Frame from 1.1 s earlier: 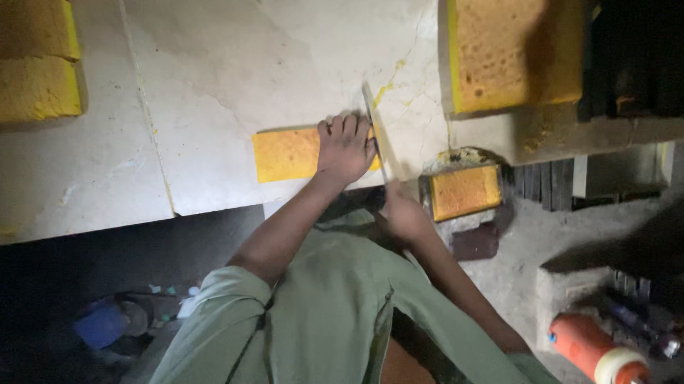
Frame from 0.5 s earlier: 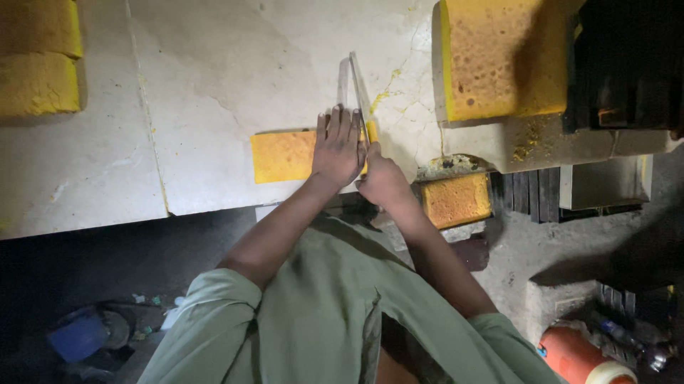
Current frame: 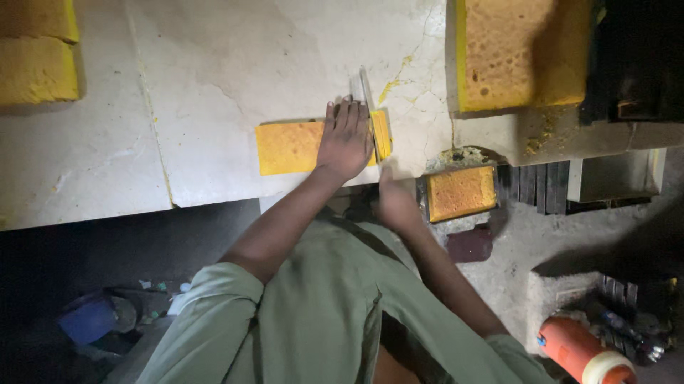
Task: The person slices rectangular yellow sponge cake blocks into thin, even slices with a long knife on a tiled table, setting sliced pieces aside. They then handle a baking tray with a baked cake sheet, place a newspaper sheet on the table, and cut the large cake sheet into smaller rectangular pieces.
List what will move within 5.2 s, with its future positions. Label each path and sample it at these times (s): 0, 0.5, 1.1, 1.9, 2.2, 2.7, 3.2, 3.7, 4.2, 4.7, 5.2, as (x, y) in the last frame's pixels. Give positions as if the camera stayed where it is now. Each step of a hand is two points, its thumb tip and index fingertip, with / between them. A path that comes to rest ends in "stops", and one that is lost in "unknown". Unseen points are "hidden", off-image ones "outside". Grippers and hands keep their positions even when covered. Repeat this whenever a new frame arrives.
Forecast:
long knife: (375, 137) (379, 185) (378, 185) (366, 168) (352, 112) (357, 133) (359, 170) (360, 174) (336, 114) (344, 128) (345, 167)
left hand: (370, 134)/(361, 104) (366, 138)/(357, 107) (361, 138)/(351, 107) (356, 139)/(345, 106) (354, 133)/(341, 100) (351, 133)/(340, 102) (348, 138)/(335, 106) (340, 138)/(331, 105) (336, 134)/(325, 102) (333, 136)/(321, 102) (332, 137)/(319, 106)
right hand: (368, 201)/(383, 174) (375, 244)/(388, 212) (374, 229)/(385, 209) (371, 206)/(375, 216) (352, 176)/(362, 144) (360, 196)/(371, 161) (366, 230)/(372, 207) (357, 235)/(370, 201) (335, 183)/(352, 145) (345, 192)/(355, 162) (350, 220)/(362, 197)

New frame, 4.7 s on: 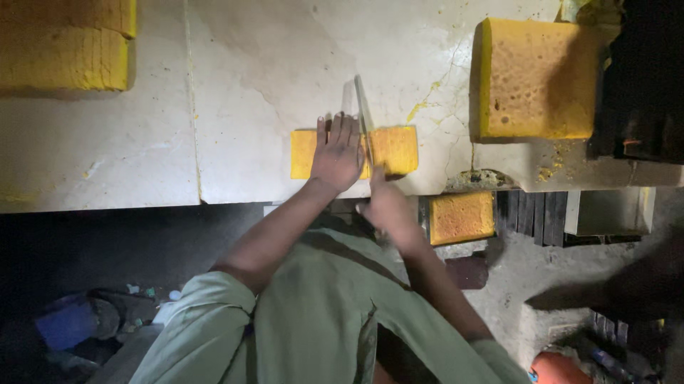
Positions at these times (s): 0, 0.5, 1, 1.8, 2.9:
long knife: (369, 144) (364, 182) (366, 185) (363, 191) (343, 130)
left hand: (361, 150)/(353, 117) (359, 151)/(349, 121) (354, 153)/(346, 122) (350, 153)/(342, 120) (339, 149)/(333, 118)
right hand: (364, 205)/(376, 177) (365, 233)/(378, 212) (363, 250)/(373, 207) (360, 228)/(370, 231) (338, 194)/(354, 165)

